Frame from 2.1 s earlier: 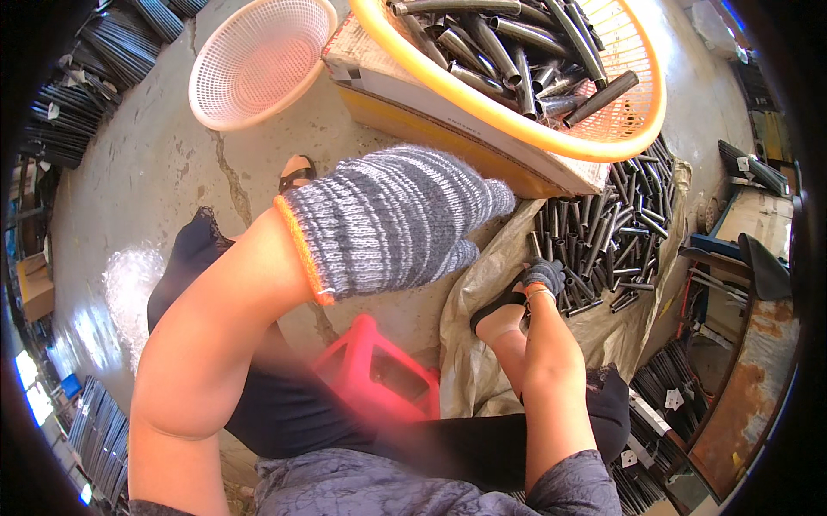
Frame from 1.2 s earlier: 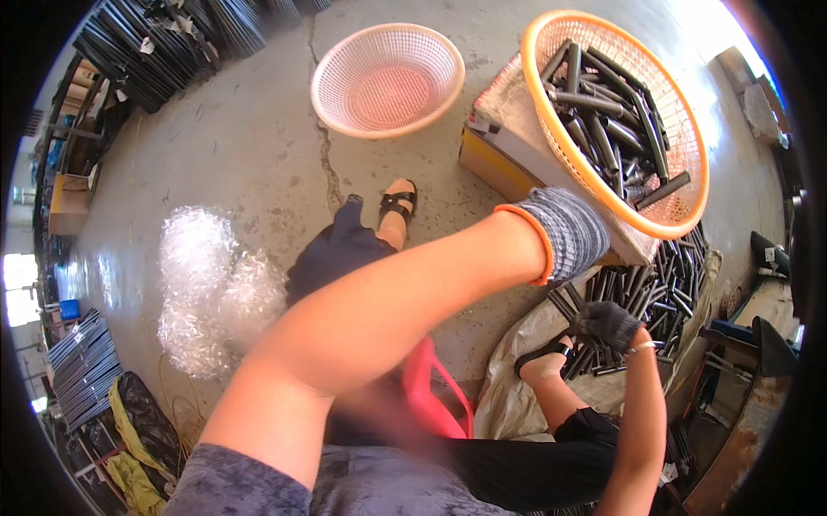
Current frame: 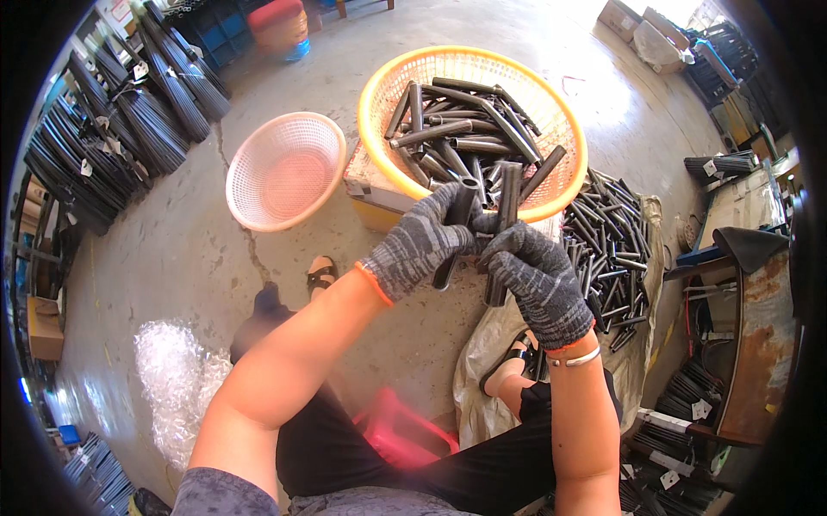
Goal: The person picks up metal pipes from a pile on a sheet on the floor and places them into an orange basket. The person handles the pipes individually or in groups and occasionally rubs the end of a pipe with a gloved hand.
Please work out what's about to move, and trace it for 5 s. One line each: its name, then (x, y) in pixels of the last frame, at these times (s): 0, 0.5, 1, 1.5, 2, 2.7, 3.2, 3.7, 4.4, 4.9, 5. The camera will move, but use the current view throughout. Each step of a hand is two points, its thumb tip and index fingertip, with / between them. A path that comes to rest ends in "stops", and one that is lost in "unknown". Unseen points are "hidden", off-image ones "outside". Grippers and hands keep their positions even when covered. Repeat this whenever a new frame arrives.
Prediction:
first pair of dark metal pipes: (478, 235) (452, 253) (474, 229) (481, 242) (455, 277) (454, 267) (466, 254) (463, 245) (474, 238) (482, 243) (485, 247)
small flat scraper blade: hidden hidden (503, 227) (508, 234) (514, 241) (587, 210) (556, 225) (521, 242) (509, 252) stops
left hand: (481, 231)/(489, 204) (487, 237)/(501, 215) (487, 257)/(485, 223) (489, 268)/(493, 237) (482, 290)/(501, 271) (477, 287)/(497, 246) (485, 272)/(494, 233) (481, 264)/(493, 240) (489, 265)/(494, 240) (493, 260)/(485, 238) (491, 256)/(486, 236)
right hand: (495, 264)/(490, 255) (482, 302)/(479, 286) (513, 253)/(514, 233) (517, 243)/(519, 237) (529, 233)/(533, 227) (578, 216)/(586, 208) (493, 264)/(495, 253) (523, 250)/(526, 236) (513, 261)/(516, 245) (514, 252)/(516, 245) (514, 251)/(514, 244)

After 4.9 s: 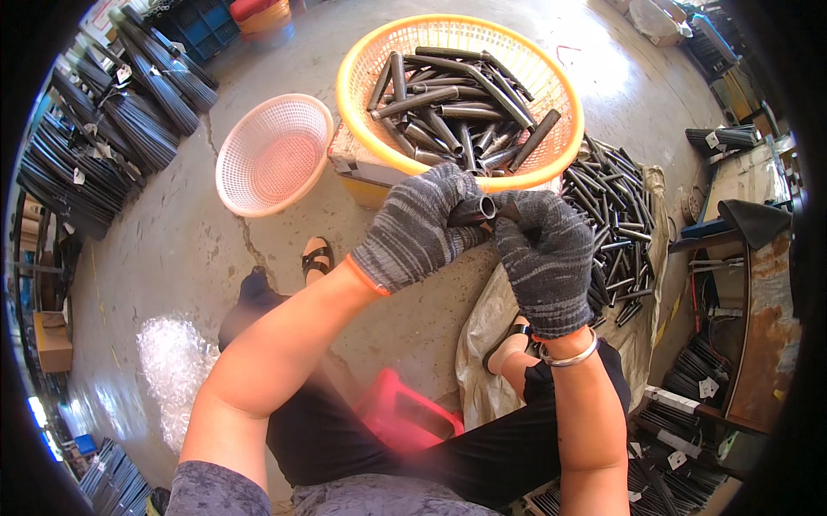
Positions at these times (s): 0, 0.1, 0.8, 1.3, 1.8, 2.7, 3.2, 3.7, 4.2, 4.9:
first pair of dark metal pipes: (470, 212) (474, 216) (466, 243) (444, 247) (437, 259) (425, 256) (440, 268) (480, 281) (479, 281) (431, 263)
small flat scraper blade: (504, 216) (505, 216) (510, 210) hidden hidden (519, 206) (521, 204) (538, 174) (574, 168) (522, 230)
left hand: (484, 230)/(474, 206) (482, 225)/(474, 204) (480, 269)/(496, 248) (459, 280)/(470, 268) (466, 294)/(481, 273) (457, 265)/(482, 215) (466, 288)/(493, 248) (489, 315)/(511, 286) (476, 318)/(503, 289) (429, 284)/(450, 272)
right hand: (506, 220)/(506, 212) (505, 219)/(505, 211) (527, 202)/(530, 193) (533, 245)/(538, 228) (492, 262)/(491, 250) (516, 224)/(522, 216) (522, 212)/(528, 210) (541, 186)/(544, 185) (566, 181)/(566, 184) (529, 246)/(522, 227)

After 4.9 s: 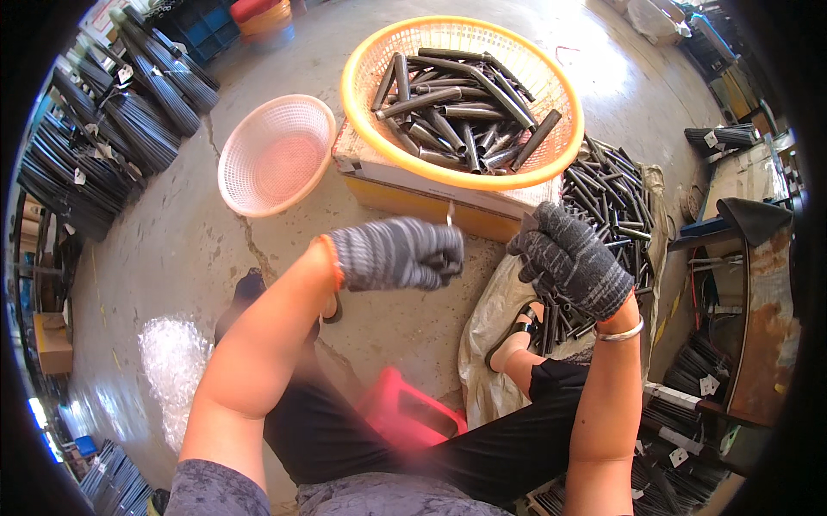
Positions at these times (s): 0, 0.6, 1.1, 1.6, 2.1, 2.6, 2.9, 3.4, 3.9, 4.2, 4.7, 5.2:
first pair of dark metal pipes: (437, 261) (459, 134) (451, 132) stops
second pair of dark metal pipes: hidden hidden hidden hidden hidden hidden (553, 332) (548, 322) (473, 252) (483, 213) (478, 236) (475, 235)
small flat scraper blade: (527, 227) (540, 200) (557, 211) hidden hidden hidden hidden hidden hidden hidden hidden hidden
left hand: (436, 281)/(457, 269) (450, 152)/(487, 114) (475, 208)/(485, 169) (439, 233)/(456, 204) (436, 248)/(459, 217) (447, 258)/(472, 228) (445, 256)/(464, 227) (445, 259)/(459, 231) (498, 243)/(496, 240) (480, 190)/(481, 163) (480, 257)/(504, 217) (500, 225)/(507, 203)
right hand: (534, 243)/(527, 225) (542, 215)/(537, 195) (574, 208)/(561, 193) (584, 247)/(583, 236) (536, 342)/(545, 345) (534, 331)/(540, 335) (536, 328)/(542, 332) (553, 301)/(548, 305) (469, 290)/(468, 278) (492, 294)/(490, 283) (501, 280)/(494, 269) (520, 197)/(517, 180)

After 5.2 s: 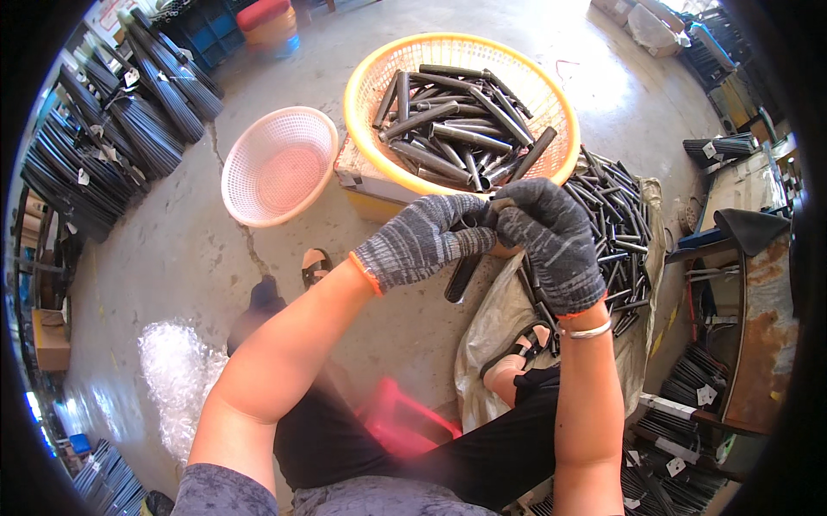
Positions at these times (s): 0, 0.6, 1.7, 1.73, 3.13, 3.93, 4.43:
second pair of dark metal pipes: (468, 252) (476, 219) (441, 266) (441, 271) (477, 226) (449, 243) (449, 219)
small flat scraper blade: hidden (511, 220) hidden hidden hidden (552, 208) hidden
left hand: (491, 242)/(499, 220) (486, 240)/(496, 215) (477, 263)/(491, 246) (477, 268)/(492, 249) (483, 245)/(482, 219) (466, 254)/(474, 230) (463, 199)/(464, 189)
right hand: (510, 216)/(508, 199) (521, 224)/(521, 207) (508, 224)/(508, 216) (509, 222)/(509, 216) (500, 232)/(503, 220) (558, 204)/(568, 188) (431, 308)/(433, 298)

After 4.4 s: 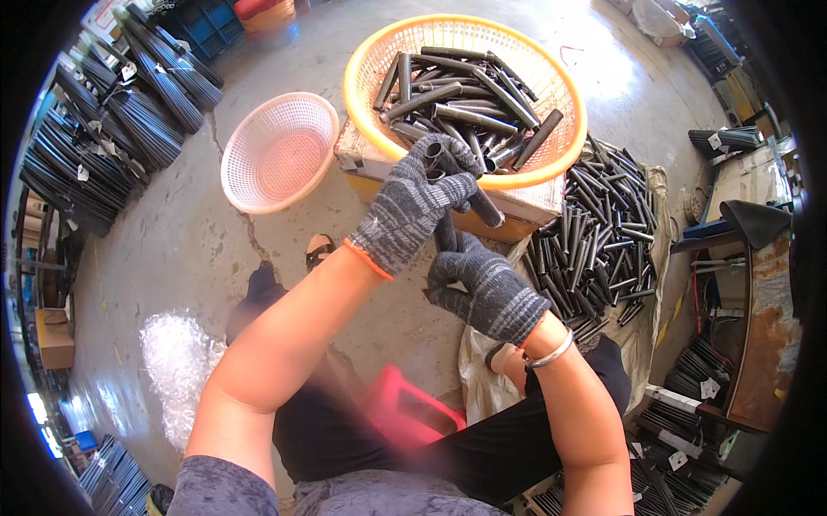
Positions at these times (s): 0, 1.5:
second pair of dark metal pipes: (455, 200) (476, 204)
left hand: (470, 180)/(470, 169) (496, 232)/(492, 202)
right hand: (436, 294)/(438, 283) (514, 214)/(518, 201)

